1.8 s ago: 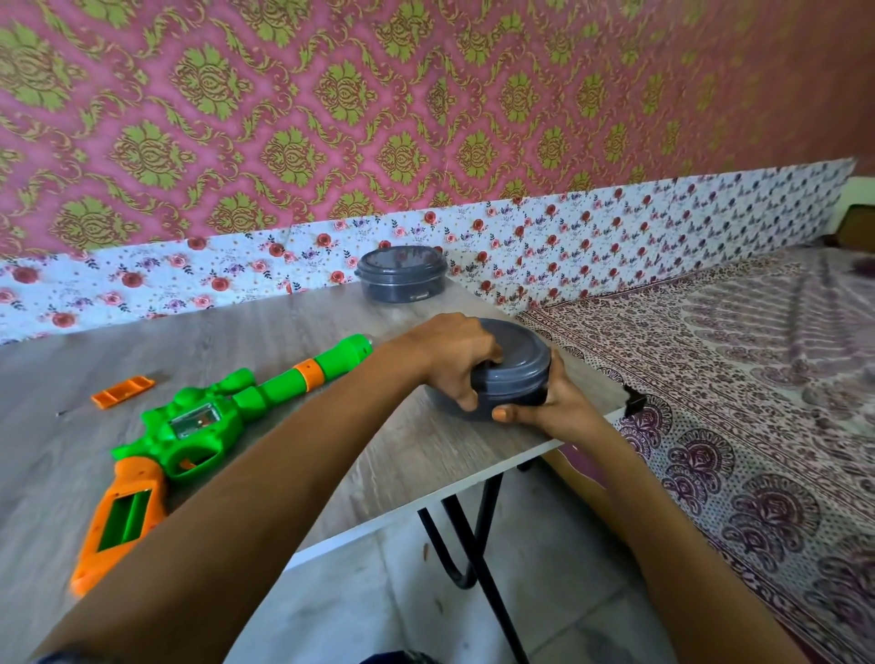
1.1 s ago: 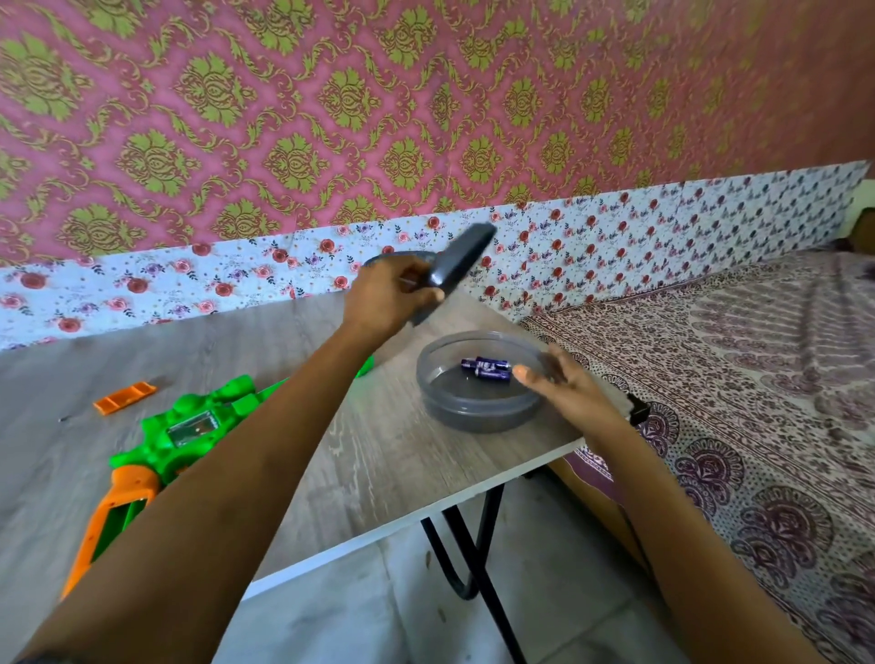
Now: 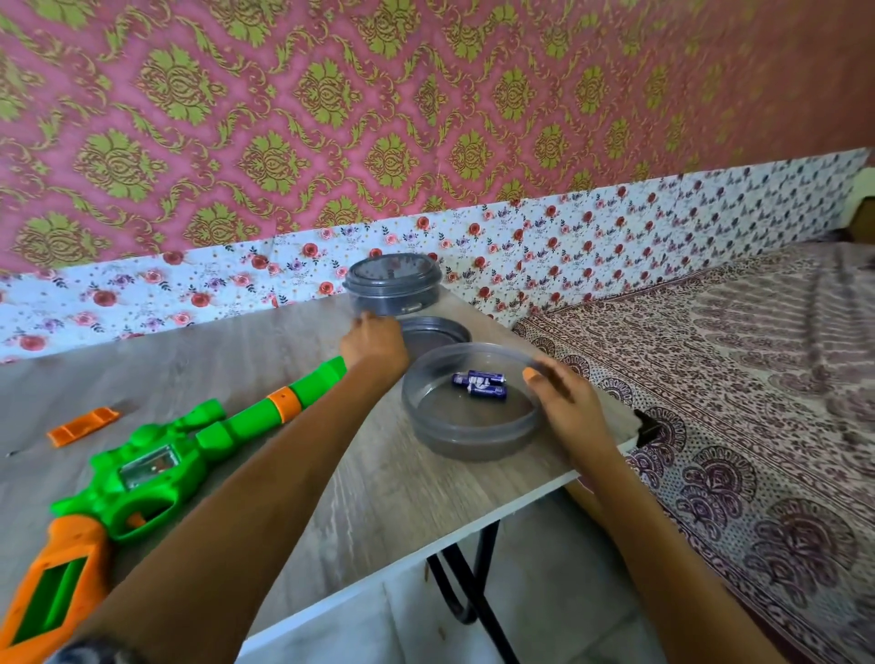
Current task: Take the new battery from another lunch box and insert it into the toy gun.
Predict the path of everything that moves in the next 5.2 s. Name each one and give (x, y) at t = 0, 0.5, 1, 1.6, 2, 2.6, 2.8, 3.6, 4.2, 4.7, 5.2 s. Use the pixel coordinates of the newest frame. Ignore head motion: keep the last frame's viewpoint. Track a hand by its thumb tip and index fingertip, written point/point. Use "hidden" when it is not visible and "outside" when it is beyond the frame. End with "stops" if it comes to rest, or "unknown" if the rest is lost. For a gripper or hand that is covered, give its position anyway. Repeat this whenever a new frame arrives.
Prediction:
green and orange toy gun: (150, 472) (150, 472) (150, 472) (150, 472) (150, 472) (150, 472) (150, 472) (144, 474) (113, 427) (111, 365) (103, 380)
blue AA battery: (483, 386) (486, 382) (476, 387) (474, 385) (471, 348) (246, 393) (202, 423) (211, 452) (195, 435) (213, 397) (140, 430)
left hand: (396, 343)/(383, 332) (463, 374)/(475, 364) (461, 381)/(469, 364) (443, 366)/(445, 355) (420, 352)/(428, 321) (223, 390)/(218, 385) (168, 423)/(172, 414) (120, 493)/(88, 512) (88, 446)/(78, 438) (97, 394)/(99, 390) (70, 395)/(111, 391)
right hand: (525, 371)/(529, 353) (491, 392)/(486, 366) (480, 401)/(495, 387) (478, 394)/(490, 380) (462, 344)/(458, 345) (248, 380)/(241, 382) (199, 405)/(195, 411) (197, 437)/(195, 428) (197, 412)/(183, 414) (211, 378)/(197, 378) (83, 433)/(102, 413)

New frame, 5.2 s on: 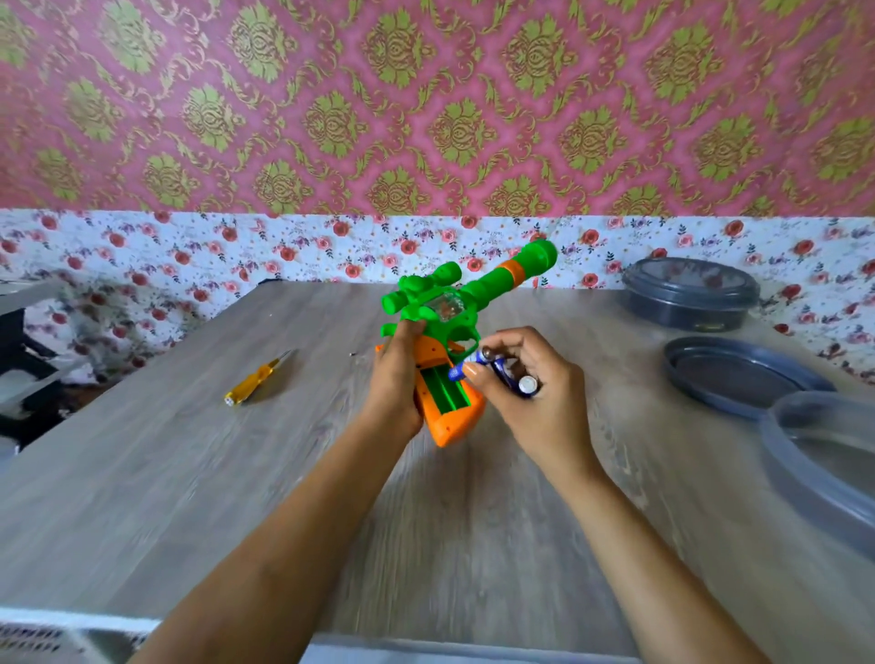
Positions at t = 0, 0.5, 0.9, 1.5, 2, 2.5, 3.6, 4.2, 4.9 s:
blue AA battery: (468, 367) (443, 383) (441, 386) (438, 388) (448, 394) (447, 401) (476, 392) hidden hidden
blue AA battery: hidden hidden hidden hidden hidden (534, 389) (527, 343) (470, 372) (465, 397)
blue AA battery: (517, 379) (481, 404) (490, 404) (480, 368) (553, 376) (568, 371) (601, 366) (520, 387) (531, 389)
left hand: (427, 324)/(442, 329) (418, 325)/(421, 334) (414, 326)/(420, 330) (431, 325)/(439, 336) (441, 329)/(452, 334) (442, 333)/(451, 337) (444, 331)/(450, 328) (437, 330)/(449, 331) (427, 335)/(430, 336)
right hand: (467, 364)/(480, 350) (438, 383)/(456, 380) (445, 391)/(455, 387) (442, 389)/(463, 362) (538, 352)/(521, 351) (524, 371)/(523, 356) (543, 331)/(553, 313) (466, 371)/(469, 353) (479, 397)/(503, 372)

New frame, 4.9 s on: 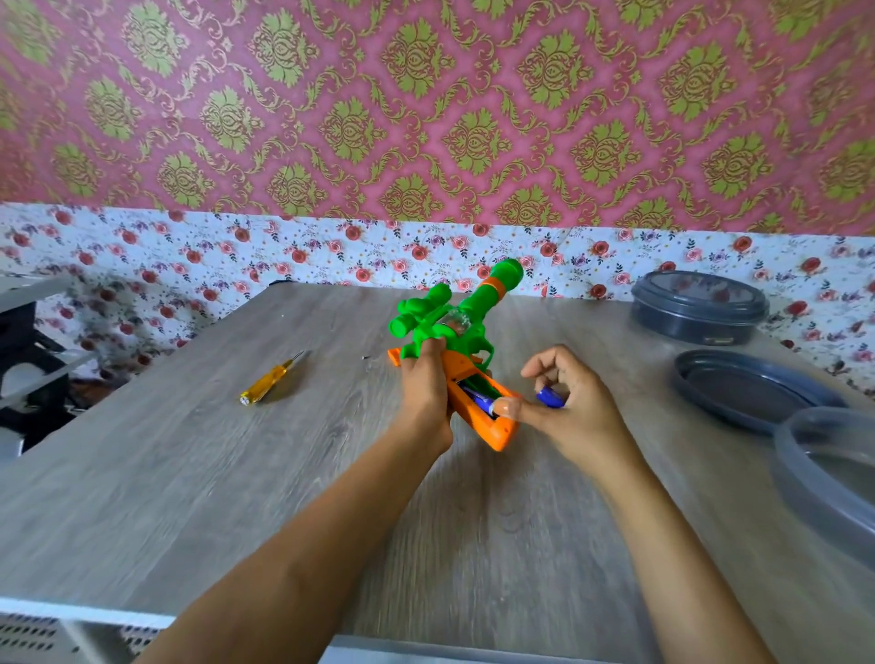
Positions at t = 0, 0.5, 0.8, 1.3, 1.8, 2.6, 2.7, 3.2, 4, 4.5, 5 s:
green and orange toy gun: (453, 330) (459, 326) (456, 329) (462, 328) (470, 331) (475, 327) (472, 328) (478, 323) (525, 319) (531, 321) (543, 320)
blue AA battery: hidden (474, 394) (473, 393) (477, 398) (483, 406) (484, 414) (479, 410) (477, 408) (493, 415) (494, 409) (500, 404)
blue AA battery: (550, 397) (574, 404) (572, 401) (554, 375) (526, 364) (497, 391) (492, 393) (492, 405) (510, 417) (511, 409) (515, 405)
orange battery cover: (394, 356) (394, 356) (394, 356) (394, 356) (394, 356) (394, 356) (394, 356) (394, 356) (394, 356) (437, 356) (455, 355)
left hand: (444, 340)/(445, 341) (446, 336)/(450, 335) (443, 338)/(445, 340) (452, 339)/(451, 339) (456, 341)/(457, 342) (463, 343)/(461, 345) (456, 342)/(460, 346) (463, 333)/(471, 335) (395, 312)/(407, 332) (424, 356)/(428, 349) (445, 356)/(449, 330)
right hand: (496, 403)/(522, 379) (565, 361)/(533, 372) (565, 390)/(538, 368) (532, 376)/(537, 362) (518, 368)/(535, 343) (489, 392)/(483, 363) (488, 390)/(475, 366) (546, 343)/(542, 341) (495, 396)/(512, 363) (501, 384)/(520, 351) (511, 379)/(531, 352)

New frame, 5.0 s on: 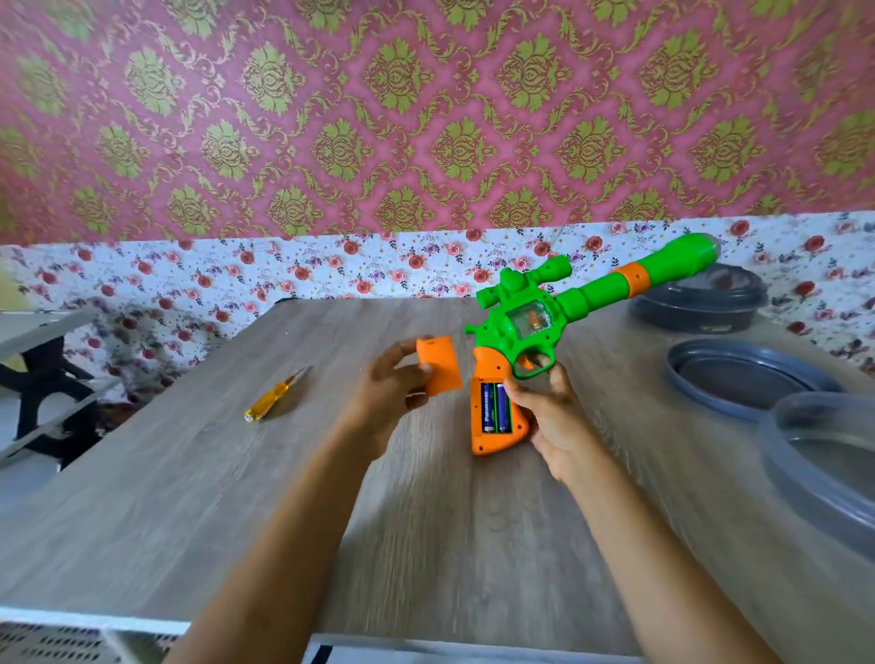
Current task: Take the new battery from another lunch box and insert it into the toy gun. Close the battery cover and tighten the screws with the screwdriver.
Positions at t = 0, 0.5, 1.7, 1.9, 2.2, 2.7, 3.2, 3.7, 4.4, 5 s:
green and orange toy gun: (525, 323) (532, 323) (519, 319) (519, 314) (517, 315) (518, 317) (518, 316) (516, 322) (503, 336) (502, 334)
orange battery cover: (439, 364) (464, 397) (480, 416) (481, 414) (478, 414) (477, 403) (475, 402) (480, 406) (476, 422) (475, 423)
small metal screw: (363, 369) (363, 369) (363, 369) (363, 369) (363, 369) (362, 368) (362, 366) (393, 381) (454, 409) (452, 411)
left hand: (431, 364)/(435, 339) (460, 378)/(468, 358) (482, 396)/(480, 382) (483, 398)/(481, 385) (471, 390)/(466, 382) (338, 363)/(346, 360) (353, 361)/(358, 367) (404, 369)/(407, 374) (453, 406)/(450, 418) (453, 403)/(454, 415)
right hand: (497, 383)/(515, 355) (501, 381)/(521, 358) (500, 393)/(510, 348) (494, 386)/(500, 357) (487, 390)/(485, 375) (487, 386)/(489, 371) (488, 386)/(490, 372) (483, 390)/(487, 378) (477, 394)/(482, 396) (475, 393)/(477, 391)

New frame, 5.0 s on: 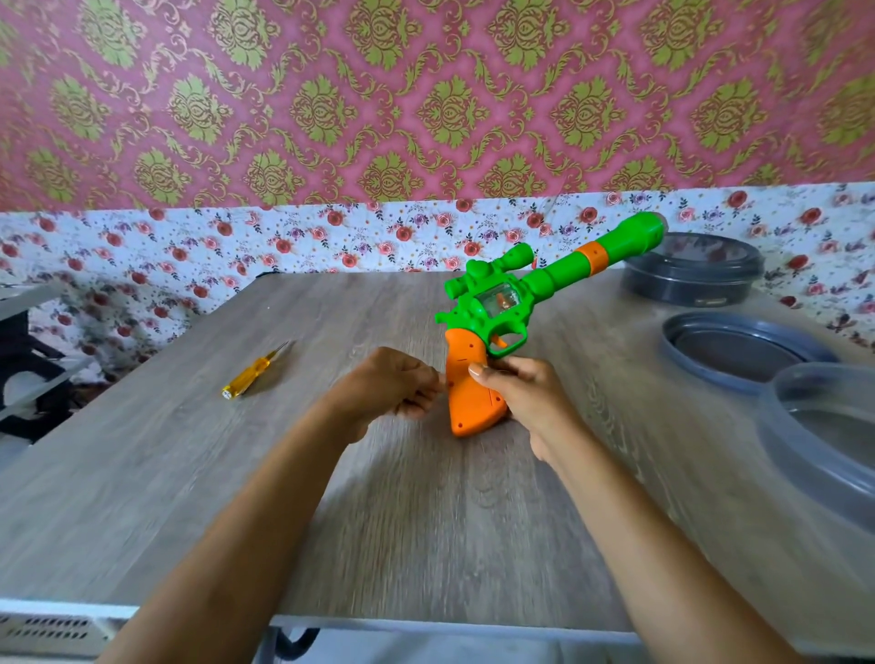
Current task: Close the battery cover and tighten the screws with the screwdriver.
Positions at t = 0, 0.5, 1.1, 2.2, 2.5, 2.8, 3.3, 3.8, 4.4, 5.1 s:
green and orange toy gun: (495, 304) (494, 305) (497, 308) (521, 291) (523, 295) (521, 296) stops
orange battery cover: (468, 396) (467, 396) (469, 394) (481, 383) stops
small metal screw: (443, 385) (448, 384) (453, 386) (469, 376) (470, 374) (469, 377) stops
yellow screwdriver: (252, 374) (252, 374) (252, 374) (408, 311) (441, 343) (430, 341) (434, 347) stops
left hand: (443, 377)/(444, 389) (446, 377)/(443, 389) (331, 340)/(324, 344) (410, 308)/(387, 273) (438, 342)/(429, 285) (427, 338)/(414, 283) (429, 342)/(420, 285) (433, 343)/(424, 288) (430, 342)/(426, 290) (419, 335)/(418, 289)
right hand: (466, 366)/(468, 365) (466, 368)/(466, 362) (471, 370)/(473, 362) (482, 367)/(484, 353) stops

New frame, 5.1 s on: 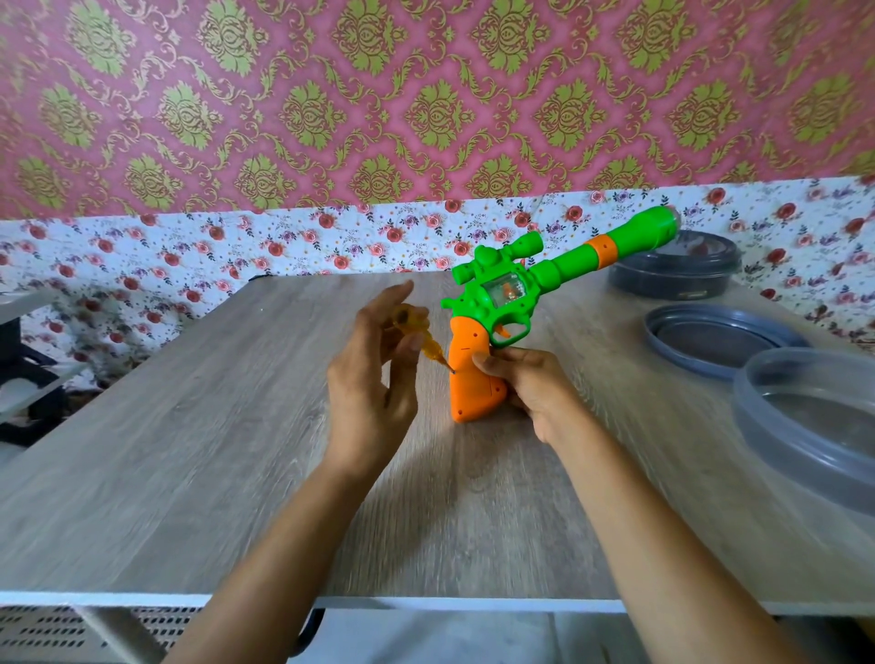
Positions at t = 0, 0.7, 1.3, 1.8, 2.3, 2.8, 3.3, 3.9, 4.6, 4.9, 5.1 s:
green and orange toy gun: (502, 293) (502, 293) (501, 293) (501, 294) (501, 294) (497, 291) (496, 282) (518, 282) (497, 293) (500, 285) (498, 283)
yellow screwdriver: (422, 338) (421, 334) (421, 340) (421, 340) (417, 340) (418, 339) (421, 335) (435, 339) (432, 354) (425, 342) (428, 353)
left hand: (408, 327)/(406, 283) (420, 325)/(416, 283) (398, 323)/(402, 292) (403, 323)/(407, 289) (394, 323)/(399, 291) (398, 322)/(396, 276) (400, 324)/(381, 274) (413, 334)/(437, 296) (429, 334)/(427, 303) (409, 331)/(418, 285) (419, 330)/(416, 290)

